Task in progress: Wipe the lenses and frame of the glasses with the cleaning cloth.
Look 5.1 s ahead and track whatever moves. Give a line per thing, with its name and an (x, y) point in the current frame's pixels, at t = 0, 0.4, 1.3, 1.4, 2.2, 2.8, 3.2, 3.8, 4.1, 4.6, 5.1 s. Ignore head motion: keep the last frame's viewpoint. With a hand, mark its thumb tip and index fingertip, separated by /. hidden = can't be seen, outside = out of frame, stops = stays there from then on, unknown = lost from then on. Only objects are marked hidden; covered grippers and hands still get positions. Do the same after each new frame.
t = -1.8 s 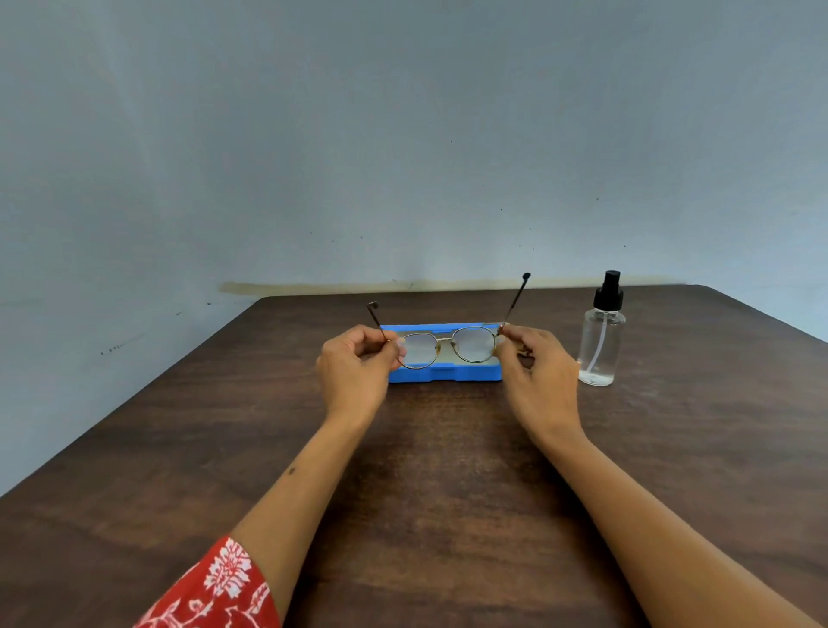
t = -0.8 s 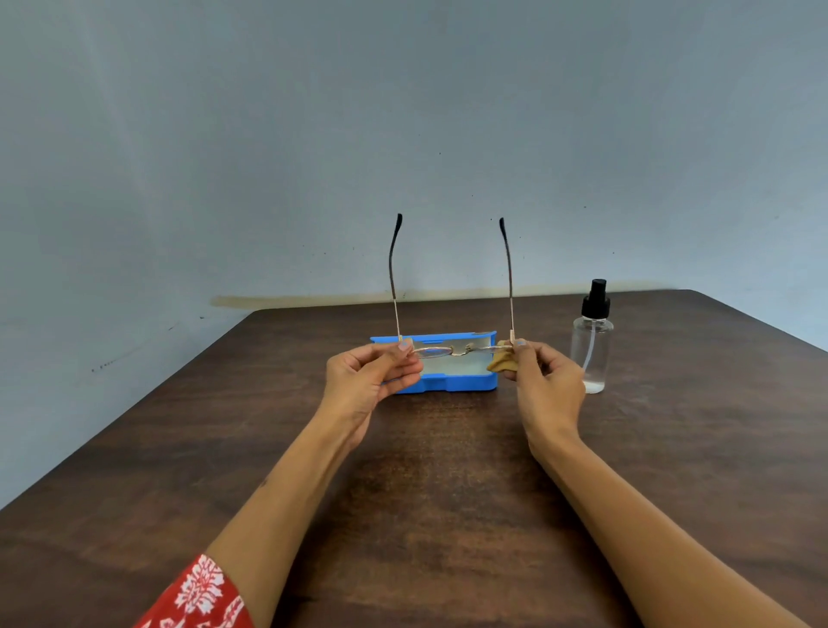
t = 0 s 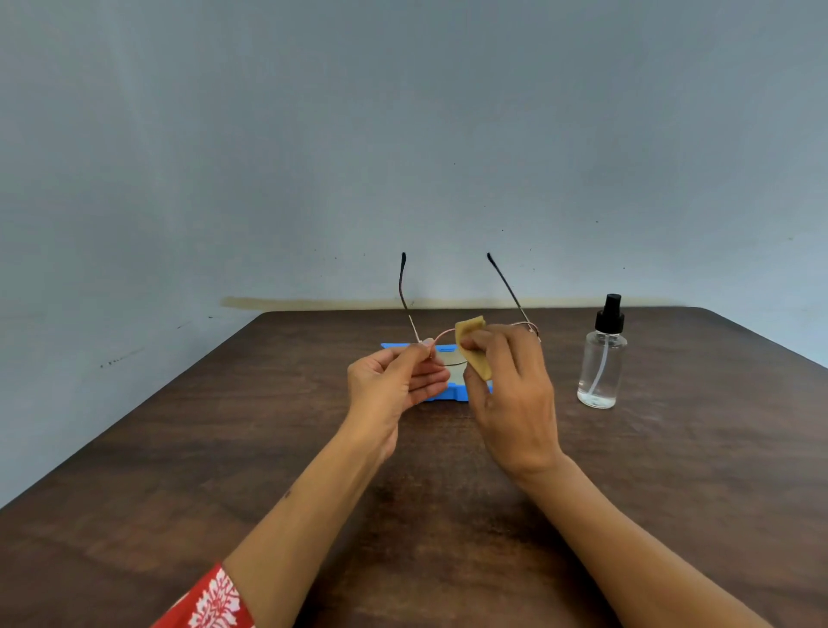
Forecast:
metal-framed glasses: (472, 339) (473, 340) (468, 346) (465, 344) (467, 349) (465, 346) (456, 345) (447, 344) stops
yellow cleaning cloth: (472, 343) (445, 348) (437, 339) (435, 345) (432, 345) (444, 332) (438, 348) (474, 327) (441, 343) (448, 340) (455, 337)
left hand: (432, 342)/(438, 352) (420, 339)/(427, 348) (414, 345)/(423, 356) (412, 344)/(419, 354) (413, 349)/(422, 357) (411, 348)/(419, 357) (403, 344)/(413, 354) (394, 340)/(404, 351) stops
right hand: (479, 355)/(472, 334) (455, 369)/(439, 351) (447, 363)/(433, 343) (445, 364)/(429, 348) (442, 368)/(430, 345) (462, 367)/(444, 332) (451, 373)/(436, 347) (486, 362)/(473, 332) (450, 379)/(439, 345) (458, 378)/(450, 342) (464, 382)/(459, 335)

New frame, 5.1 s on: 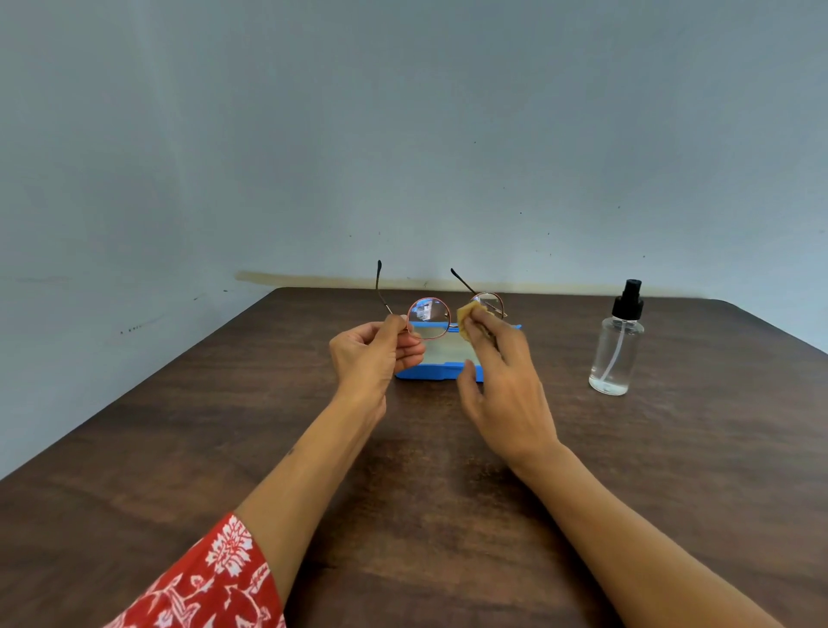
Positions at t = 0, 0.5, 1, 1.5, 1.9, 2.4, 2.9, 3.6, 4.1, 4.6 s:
metal-framed glasses: (458, 322) (460, 327) (462, 333) (460, 333) (460, 332) (457, 328) (458, 328) (455, 325) (455, 325) (485, 352)
yellow cleaning cloth: (468, 316) (484, 308) (497, 306) (508, 307) (486, 306) (511, 313) (498, 320) (477, 318) (500, 322) (549, 354)
left hand: (404, 317)/(413, 328) (407, 322)/(417, 330) (410, 324)/(417, 333) (409, 322)/(417, 332) (406, 323)/(415, 332) (405, 321)/(413, 329) (405, 321)/(415, 331) (402, 319)/(412, 330) (402, 318)/(412, 327) (435, 324)/(440, 324)
right hand: (475, 360)/(473, 313) (486, 354)/(490, 305) (494, 351)/(503, 302) (499, 351)/(514, 305) (488, 352)/(491, 303) (504, 349)/(515, 307) (496, 359)/(499, 317) (481, 361)/(480, 318) (500, 358)/(500, 316) (555, 353)/(554, 341)

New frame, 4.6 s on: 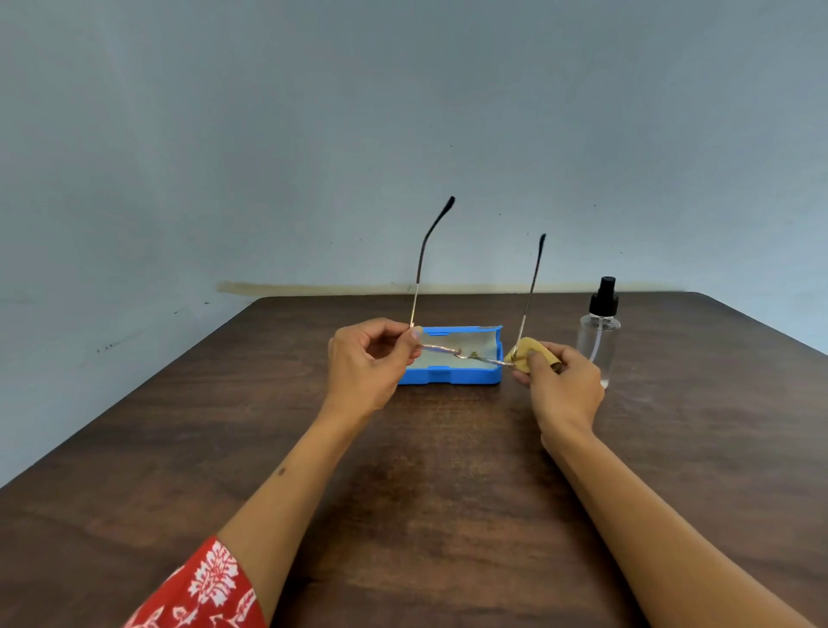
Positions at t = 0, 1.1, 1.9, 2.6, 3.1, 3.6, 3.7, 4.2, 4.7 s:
metal-framed glasses: (467, 355) (466, 377) (464, 385) (461, 387) (463, 386) (465, 388) stops
yellow cleaning cloth: (530, 354) (511, 354) (511, 347) (514, 347) (514, 349) (519, 341) (522, 327) (537, 308) (532, 293)
left hand: (415, 330)/(420, 329) (417, 360)/(419, 354) (419, 379)/(419, 373) (419, 380)/(418, 374) (420, 379)/(419, 371) (421, 382)/(421, 373) stops
right hand: (536, 353)/(534, 341) (508, 348)/(513, 341) (509, 337)/(515, 335) (514, 339)/(519, 333) (515, 341)/(518, 334) (519, 335)/(524, 324) (526, 327)/(532, 311) (538, 304)/(545, 290) (533, 287)/(541, 276)

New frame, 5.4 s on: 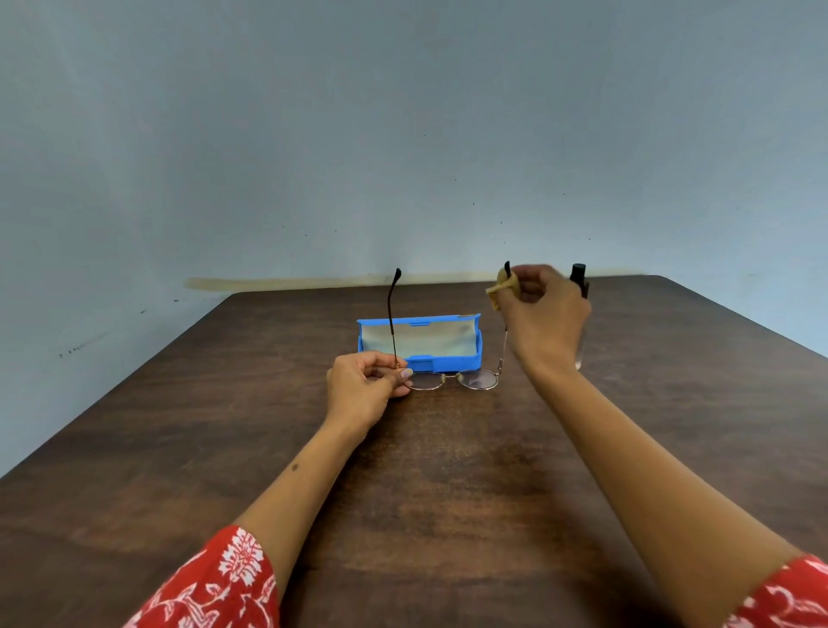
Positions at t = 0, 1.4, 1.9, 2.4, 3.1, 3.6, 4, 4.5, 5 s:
yellow cleaning cloth: (502, 287) (500, 255) (410, 300) (391, 335) (387, 319) (388, 316) (385, 307) (388, 314) (393, 307)
right hand: (504, 280)/(506, 273) (498, 250)/(505, 238) (412, 300)/(411, 288) (392, 331)/(389, 322) (383, 315)/(387, 311) (385, 313)/(391, 307) (382, 308)/(386, 298) (383, 314)/(389, 307) (387, 308)/(393, 298)

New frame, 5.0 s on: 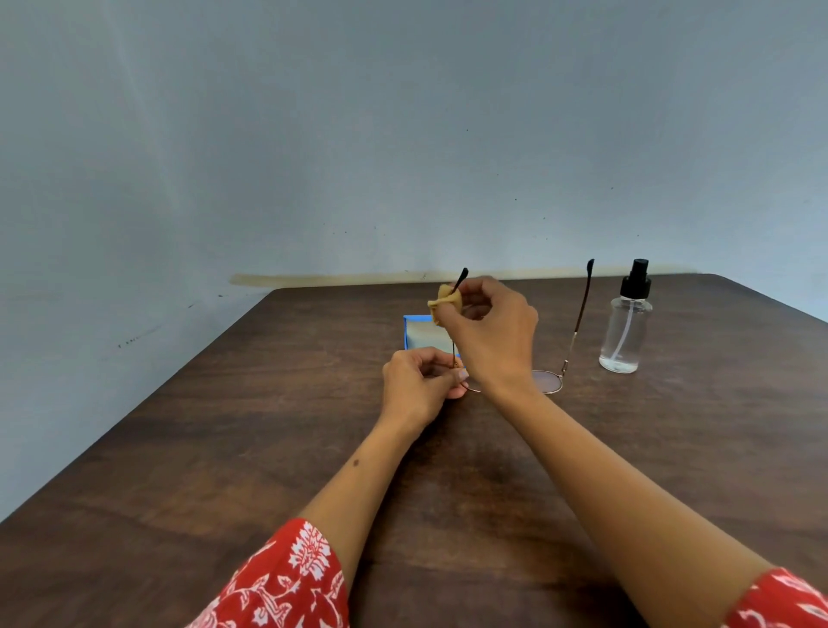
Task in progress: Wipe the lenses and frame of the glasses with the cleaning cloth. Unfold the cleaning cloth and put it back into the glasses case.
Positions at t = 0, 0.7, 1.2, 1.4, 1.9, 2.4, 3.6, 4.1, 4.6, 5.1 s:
metal-framed glasses: (512, 378) (512, 378) (513, 379) (512, 379) (511, 379) (509, 377) (577, 399) stops
yellow cleaning cloth: (446, 302) (446, 324) (449, 288) (448, 330) (456, 278) (488, 248) (613, 389) (558, 422) (428, 371) (423, 389)
left hand: (462, 375)/(463, 369) (454, 380)/(460, 367) (461, 376)/(463, 370) (453, 378)/(462, 365) (464, 373)/(464, 367) (467, 373)/(464, 367) (529, 393)/(522, 380) (483, 402)/(481, 384) (416, 375)/(421, 366) (420, 374)/(424, 369)
right hand: (441, 302)/(446, 293) (443, 322)/(446, 310) (446, 286)/(454, 280) (445, 330)/(448, 316) (450, 277)/(461, 268) (483, 244)/(488, 232) (609, 375)/(610, 372) (545, 410)/(555, 405) (429, 380)/(423, 361) (444, 364)/(428, 352)

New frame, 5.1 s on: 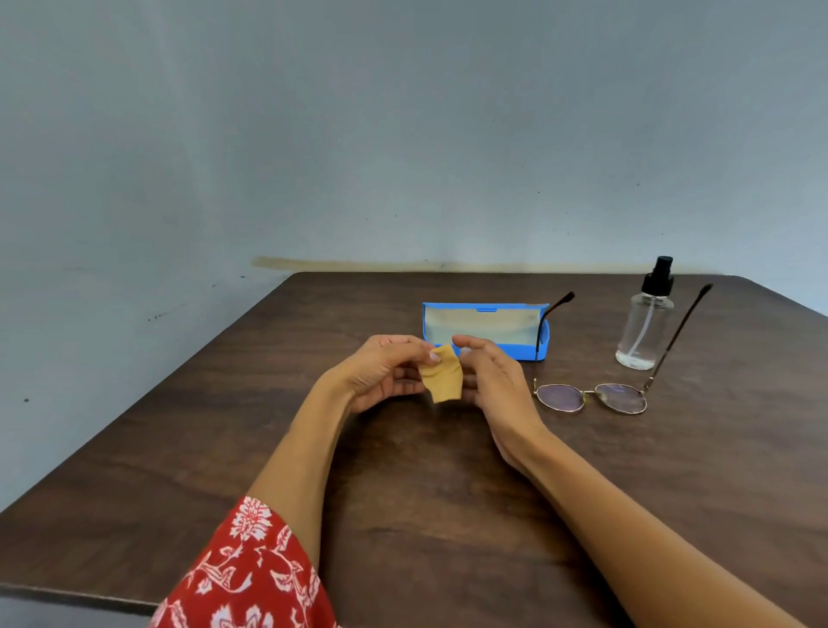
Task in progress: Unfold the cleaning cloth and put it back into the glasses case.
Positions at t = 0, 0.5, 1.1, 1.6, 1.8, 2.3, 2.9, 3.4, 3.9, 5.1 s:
yellow cleaning cloth: (441, 374) (431, 368) (430, 367) (416, 358) (410, 354) (430, 330) (462, 330) (452, 333) (448, 340) (443, 339)
blue glasses case: (485, 331) (485, 331) (485, 331) (485, 331) (485, 331) (487, 332) (487, 331) (457, 335) (453, 337) (449, 333)
left hand: (439, 360)/(443, 355) (428, 353)/(447, 344) (424, 348)/(418, 358) (392, 352)/(395, 335) (391, 346)/(390, 326) (396, 324)/(386, 315) (431, 315)/(430, 322) (419, 319)/(417, 326) (405, 330)/(403, 323) (400, 329)/(398, 324)
right hand: (463, 351)/(447, 339) (451, 352)/(455, 354) (453, 355)/(458, 350) (443, 355)/(452, 354) (435, 347)/(457, 348) (478, 317)/(487, 325) (511, 320)/(520, 320) (498, 323)/(498, 333) (491, 329)/(495, 330) (481, 338)/(497, 322)

